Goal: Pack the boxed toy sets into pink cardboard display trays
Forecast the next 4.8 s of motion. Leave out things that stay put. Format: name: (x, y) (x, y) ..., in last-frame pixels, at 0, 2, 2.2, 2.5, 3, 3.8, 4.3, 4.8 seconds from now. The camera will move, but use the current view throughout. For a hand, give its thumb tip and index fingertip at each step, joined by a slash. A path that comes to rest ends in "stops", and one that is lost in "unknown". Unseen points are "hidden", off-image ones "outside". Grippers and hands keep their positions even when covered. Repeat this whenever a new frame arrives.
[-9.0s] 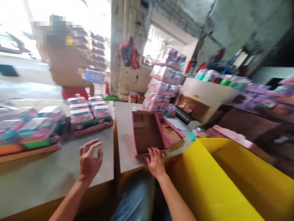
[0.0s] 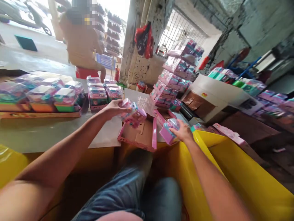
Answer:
pink toy box with clear lid: (170, 131) (170, 123) (168, 127) (164, 127) (163, 126) (155, 119) (150, 114) (146, 114)
right hand: (171, 129)/(177, 120) (152, 117)/(160, 112) (169, 123)/(181, 121) (172, 121)/(177, 123) (172, 114)/(162, 117) unknown

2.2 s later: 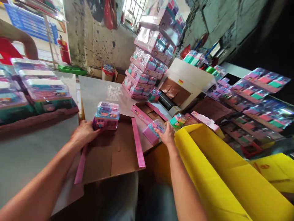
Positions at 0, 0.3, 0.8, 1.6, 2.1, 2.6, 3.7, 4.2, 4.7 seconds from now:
pink toy box with clear lid: (154, 132) (149, 133) (148, 132) (137, 127) (128, 122) (122, 125) (126, 122) (126, 119) (128, 117)
left hand: (103, 127)/(96, 126) (100, 126)/(90, 125) (138, 138)/(132, 134) (139, 143)/(136, 132) (140, 142)/(136, 134) (126, 147)/(124, 149) (116, 117)/(121, 111) (116, 113)/(120, 110) (113, 117)/(120, 110)
right hand: (155, 126)/(167, 120) (159, 124)/(163, 122) (157, 113)/(145, 118) unknown

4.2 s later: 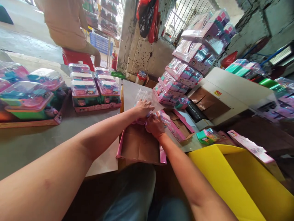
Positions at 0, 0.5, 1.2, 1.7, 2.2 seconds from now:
pink toy box with clear lid: (140, 117) (140, 117) (139, 116) (140, 115) (139, 109)
left hand: (148, 113)/(152, 110) (146, 115)/(152, 110) (146, 116)/(151, 110) (148, 117)/(151, 107) (161, 123)/(164, 111)
right hand: (147, 123)/(146, 119) (146, 128)/(144, 122) (149, 128)/(144, 122) (161, 127)/(162, 126) (163, 129)/(161, 127)

